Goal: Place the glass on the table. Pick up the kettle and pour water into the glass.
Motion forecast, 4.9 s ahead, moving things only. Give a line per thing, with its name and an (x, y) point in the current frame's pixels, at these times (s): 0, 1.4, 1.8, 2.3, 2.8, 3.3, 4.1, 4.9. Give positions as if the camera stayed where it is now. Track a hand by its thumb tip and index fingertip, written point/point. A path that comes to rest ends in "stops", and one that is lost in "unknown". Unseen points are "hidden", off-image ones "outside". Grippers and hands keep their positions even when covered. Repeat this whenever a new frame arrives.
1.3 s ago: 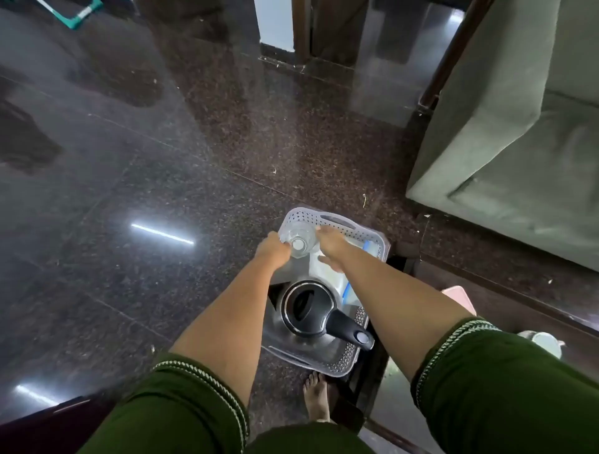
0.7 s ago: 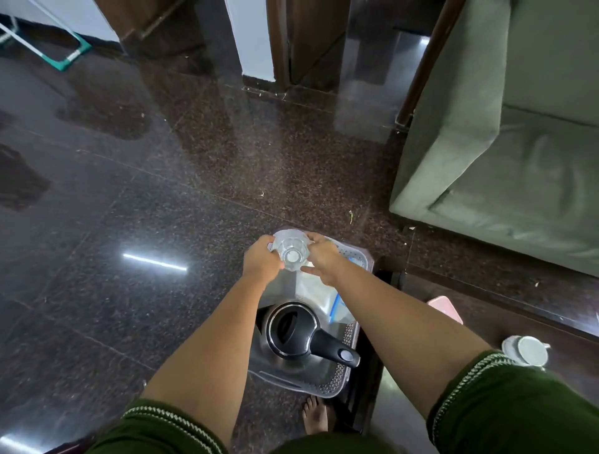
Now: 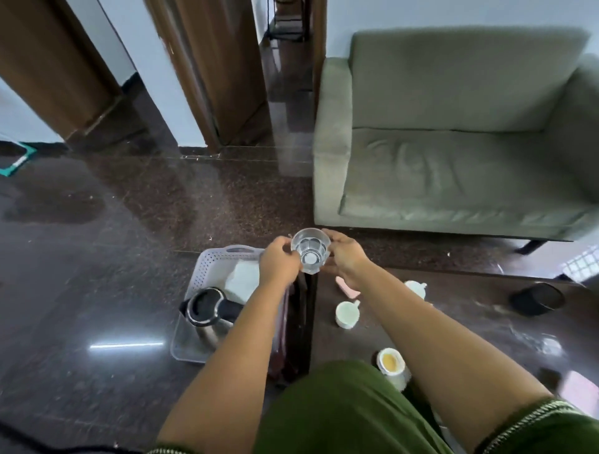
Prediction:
clear drinking glass: (311, 250) (502, 330) (490, 328) (483, 331) stops
left hand: (294, 253)/(297, 246) (501, 336)/(499, 327) (488, 342)/(483, 327) (481, 346)/(476, 332) (480, 348)/(474, 327) (474, 344)/(468, 317) (473, 315)/(444, 289) (267, 360)/(229, 354)
right hand: (319, 250)/(315, 236) (528, 332)/(515, 325) (513, 328)/(502, 319) (508, 332)/(497, 320) (509, 332)/(498, 317) (516, 340)/(513, 320) (494, 317)/(504, 292) (305, 330)/(310, 294)

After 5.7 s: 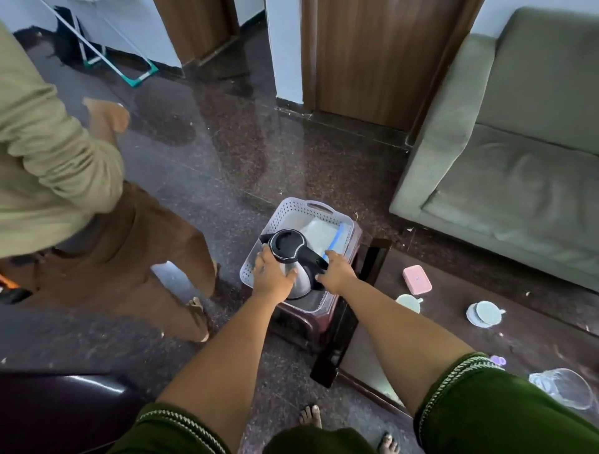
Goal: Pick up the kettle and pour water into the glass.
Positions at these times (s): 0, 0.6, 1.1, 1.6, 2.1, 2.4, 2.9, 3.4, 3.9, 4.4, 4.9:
steel kettle with black lid and handle: (292, 261) (290, 264) (286, 261) (309, 259) (410, 307) (501, 381) outside outside outside outside outside
left hand: (295, 268)/(264, 244) (303, 272)/(267, 252) (298, 272)/(261, 251) (339, 277)/(296, 236) (469, 347)/(424, 284) outside/(535, 370) outside outside outside outside outside
right hand: (317, 276)/(327, 253) (317, 274)/(318, 268) (315, 271)/(314, 266) (337, 275)/(339, 263) (505, 311)/(473, 334) outside outside outside outside outside outside

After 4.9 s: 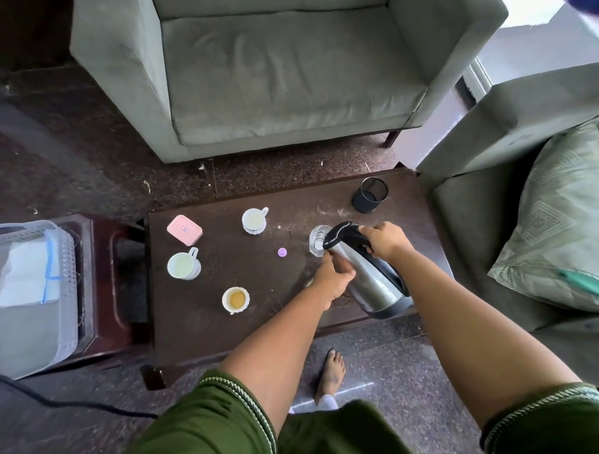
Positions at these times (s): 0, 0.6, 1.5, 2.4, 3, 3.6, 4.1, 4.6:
right hand: (362, 226)/(368, 248) (360, 224)/(366, 244) (365, 226)/(372, 242) (369, 225)/(368, 235) (364, 226)/(366, 232) (364, 225)/(367, 232) (372, 232)/(366, 231) (366, 225)/(366, 235)

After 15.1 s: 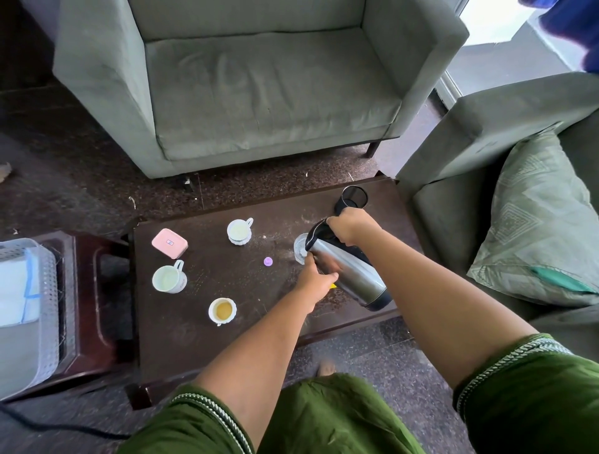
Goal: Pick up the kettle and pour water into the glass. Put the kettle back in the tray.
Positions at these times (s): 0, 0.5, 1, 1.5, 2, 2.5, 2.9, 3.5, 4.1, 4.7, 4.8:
steel kettle with black lid and handle: (347, 266) (349, 269) (350, 272) (342, 270) (253, 320) (35, 412) outside outside outside stops
zip bag with blue seal and white contents: (19, 290) (19, 290) (19, 290) (19, 290) (19, 290) (19, 290) (19, 290) (19, 290) (19, 290) (6, 282) outside
left hand: (336, 273)/(308, 252) (334, 276)/(311, 254) (324, 272)/(315, 256) (308, 241)/(302, 249) (198, 273)/(217, 289) outside/(12, 392) outside outside outside outside outside
right hand: (342, 228)/(340, 230) (341, 223)/(346, 244) (362, 242)/(365, 268) (364, 238)/(366, 267) (243, 318)/(263, 301) (65, 389)/(70, 384) outside outside (7, 308)/(1, 301) (18, 299)/(24, 293) (9, 286)/(15, 286)

